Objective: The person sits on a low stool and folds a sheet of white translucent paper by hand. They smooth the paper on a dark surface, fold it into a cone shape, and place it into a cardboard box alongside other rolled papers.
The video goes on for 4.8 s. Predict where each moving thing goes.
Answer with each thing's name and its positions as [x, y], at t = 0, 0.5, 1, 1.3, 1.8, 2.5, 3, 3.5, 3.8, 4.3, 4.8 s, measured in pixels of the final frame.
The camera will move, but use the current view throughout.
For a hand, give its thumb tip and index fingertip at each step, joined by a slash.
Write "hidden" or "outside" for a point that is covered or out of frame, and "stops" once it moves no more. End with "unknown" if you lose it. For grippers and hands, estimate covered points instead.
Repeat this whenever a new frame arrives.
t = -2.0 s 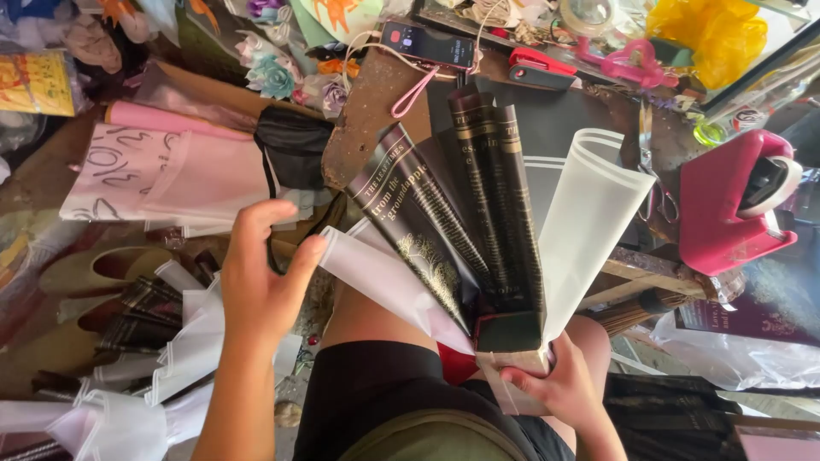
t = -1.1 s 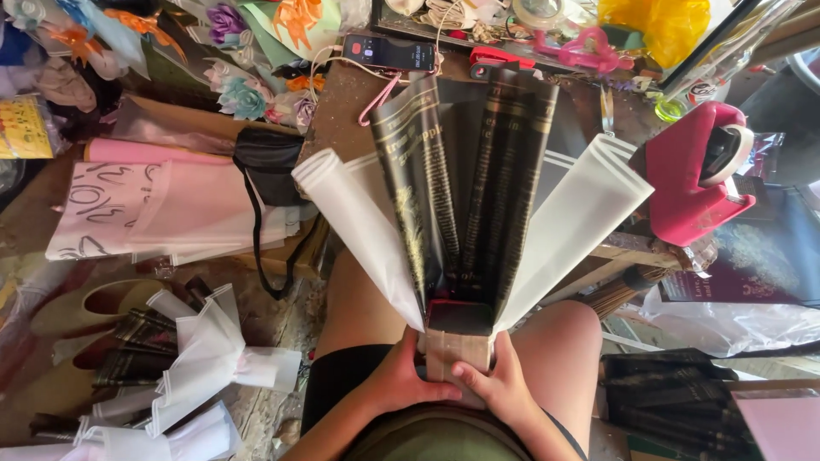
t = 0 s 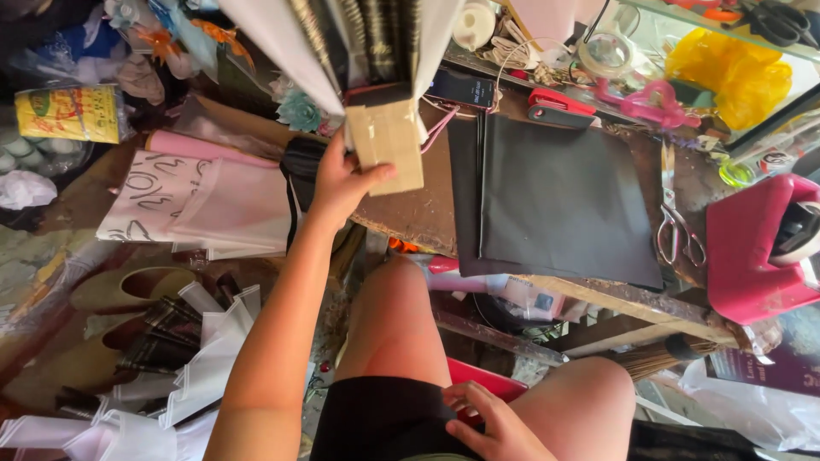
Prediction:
cardboard box with black and white paper cones: [372, 64] [417, 28] stops
black wrapping sheet with gold print: [564, 202] [564, 202] [564, 202] [546, 206] [533, 234] [526, 236] [525, 242] [523, 240] [497, 248] [523, 238] [523, 250]
left hand: [393, 170]/[367, 121] [418, 118]/[389, 72] [466, 220]/[457, 197] [497, 266]/[498, 254] [542, 232]/[538, 196] [537, 231]/[534, 198] [533, 209]/[520, 197] [527, 217]/[527, 185] [526, 214]/[543, 180] [526, 217]/[525, 194] [526, 217]/[526, 193]
right hand: [448, 422]/[444, 398] [461, 389]/[449, 385] [555, 268]/[567, 238] [526, 283]/[531, 265] [610, 261]/[624, 243] [618, 256]/[641, 254] [627, 260]/[639, 243] [619, 242]/[618, 243] [542, 255]/[542, 254] [477, 344]/[492, 282] [603, 260]/[634, 241]

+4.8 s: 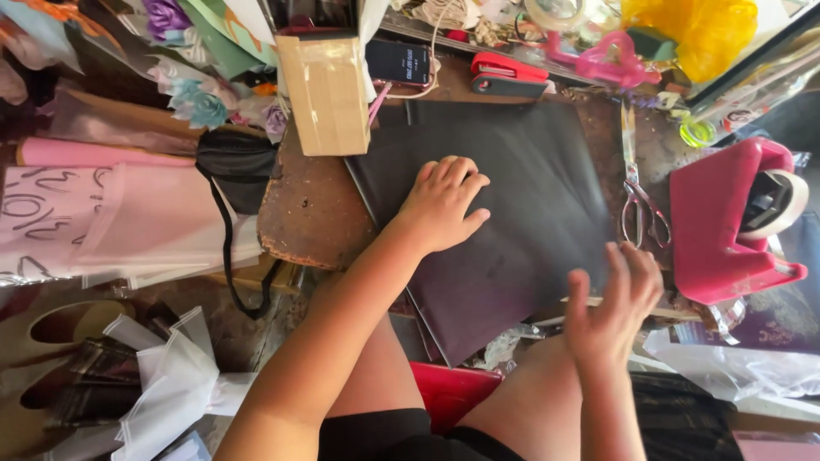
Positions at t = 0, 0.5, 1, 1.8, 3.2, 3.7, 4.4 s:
black wrapping sheet with gold print: [487, 237] [480, 231] [487, 233] [477, 243] [474, 236] [470, 277] [481, 348]
left hand: [486, 214]/[483, 185] [488, 213]/[484, 185] [488, 216]/[485, 187] [487, 217]/[488, 172] [473, 199]/[483, 183] [498, 281]/[488, 249] [502, 359]/[491, 318]
right hand: [578, 274]/[610, 245] [563, 283]/[579, 259] [598, 268]/[617, 250] [575, 266]/[569, 268] [518, 282]/[548, 267] [478, 401]/[503, 422] [465, 404]/[464, 384]

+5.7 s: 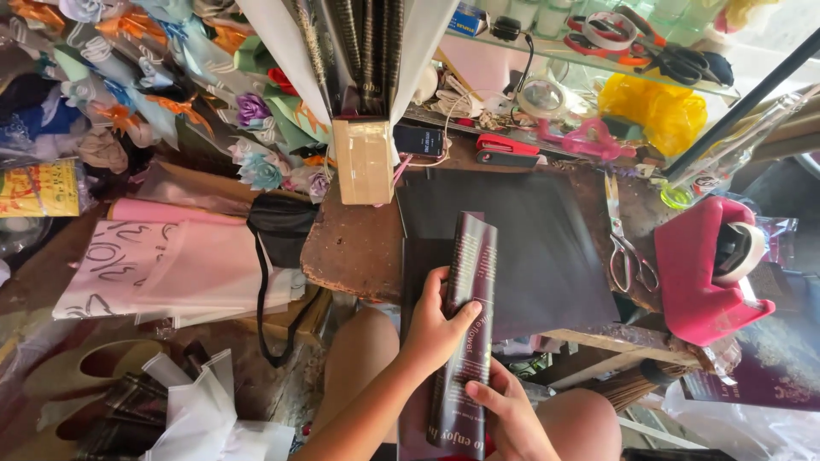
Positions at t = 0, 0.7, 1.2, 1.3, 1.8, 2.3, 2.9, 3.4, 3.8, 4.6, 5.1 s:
cardboard box with black and white paper cones: [361, 92] [361, 92] [361, 92] [361, 92] [361, 92] [361, 92] [361, 92] [361, 92] [361, 92] [375, 222] [399, 296]
black wrapping sheet with gold print: [459, 333] [458, 332] [458, 331] [458, 334] [468, 344] [460, 354] [448, 363] [447, 349] [465, 335] [510, 315] [496, 320]
left hand: [476, 303]/[460, 273] [476, 305]/[458, 275] [408, 338]/[383, 312] [410, 366]/[389, 338] [447, 398]/[426, 388] [430, 379]/[392, 314] [400, 324]/[390, 257] [440, 290]/[438, 259] [422, 216]/[421, 196] [362, 319]/[371, 301] [397, 390]/[399, 358]
right hand: [467, 383]/[457, 359] [455, 383]/[457, 370] [459, 386]/[460, 371] [459, 391]/[460, 376] [464, 410]/[466, 395] [466, 414]/[468, 403] [465, 423]/[468, 414] [469, 409]/[469, 398] [478, 394]/[483, 394] [494, 368]/[497, 363] [456, 377]/[458, 369]

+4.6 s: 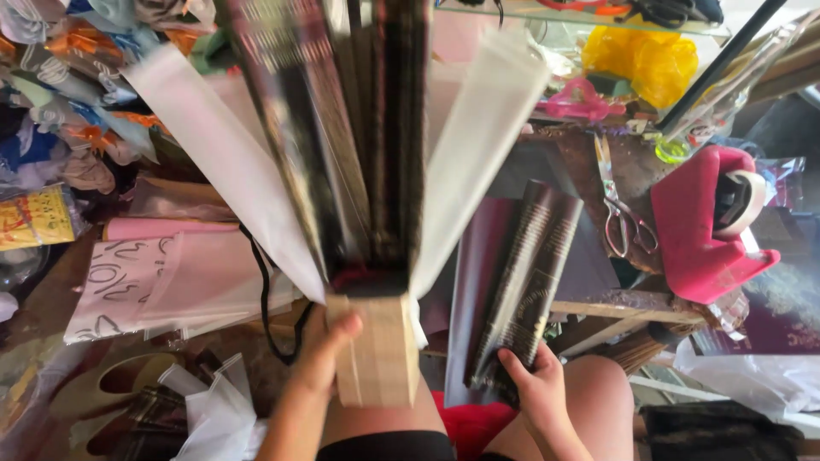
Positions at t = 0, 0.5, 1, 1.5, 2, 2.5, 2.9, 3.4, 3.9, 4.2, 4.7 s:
cardboard box with black and white paper cones: [359, 218] [393, 289] [400, 298] [400, 298] [401, 297] [409, 295] [401, 291] [404, 290] [412, 289] [415, 287] [427, 282]
black wrapping sheet with gold print: [515, 295] [500, 302] [492, 296] [498, 293] [503, 287] [504, 292] [491, 296] [509, 290] [520, 284] [527, 286] [541, 287]
left hand: [358, 320]/[368, 299] [401, 389]/[403, 354] [413, 386]/[412, 353] [424, 389]/[412, 395] [421, 390]/[417, 362] [427, 385]/[422, 364] [426, 384]/[418, 372] [430, 385]/[409, 387] [439, 393]/[422, 359] [439, 396]/[420, 359] [447, 391]/[427, 379]
right hand: [503, 350]/[506, 345] [464, 364]/[466, 356] [461, 365]/[464, 358] [463, 368]/[465, 359] [467, 363]/[470, 355] [466, 363]/[469, 357] [473, 373]/[465, 387] [474, 375]/[475, 387] [477, 377]/[477, 382] [481, 371]/[478, 378] [478, 381]/[480, 359]

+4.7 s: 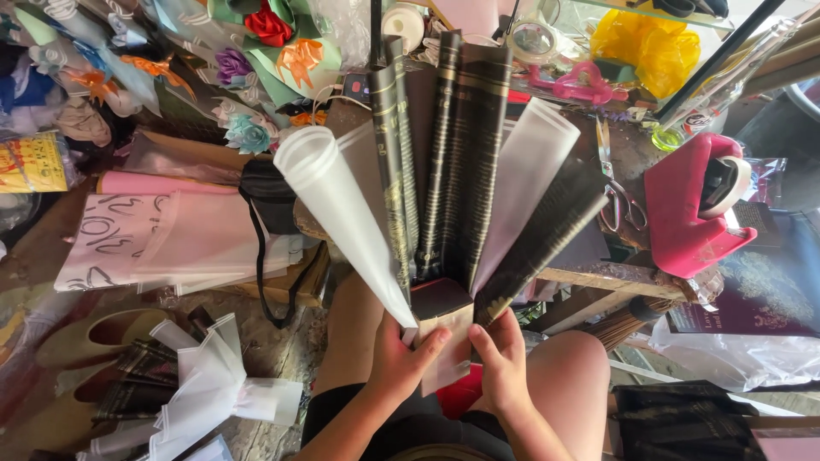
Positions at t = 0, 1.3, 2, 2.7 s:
cardboard box with black and white paper cones: [433, 230] [354, 157] stops
black wrapping sheet with gold print: [538, 243] [524, 261] [512, 270] [509, 260]
left hand: [447, 328]/[427, 319] [452, 306]/[449, 274] [545, 218]/[513, 169] [546, 193]/[526, 179]
right hand: [474, 326]/[476, 309] [541, 299]/[543, 303] [536, 296]/[537, 300] [515, 316]/[515, 302]

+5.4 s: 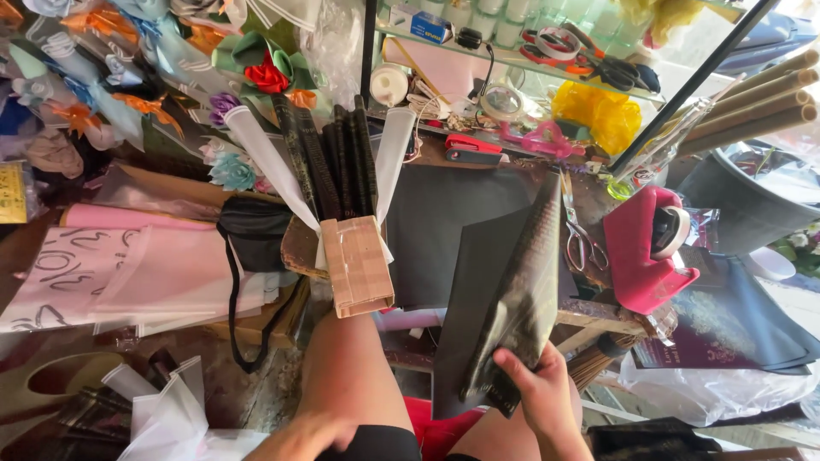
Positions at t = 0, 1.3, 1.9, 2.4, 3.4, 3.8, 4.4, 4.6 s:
black wrapping sheet with gold print: [502, 307] [502, 292] [487, 298] [495, 304] [492, 307] [493, 310] [505, 310] [479, 319]
right hand: [501, 355]/[507, 347] [500, 355]/[502, 344] [494, 355]/[491, 340] [521, 347]/[504, 338] [505, 336]/[500, 331] [506, 332]/[501, 332] [495, 362]/[495, 357] [481, 367]/[482, 360]

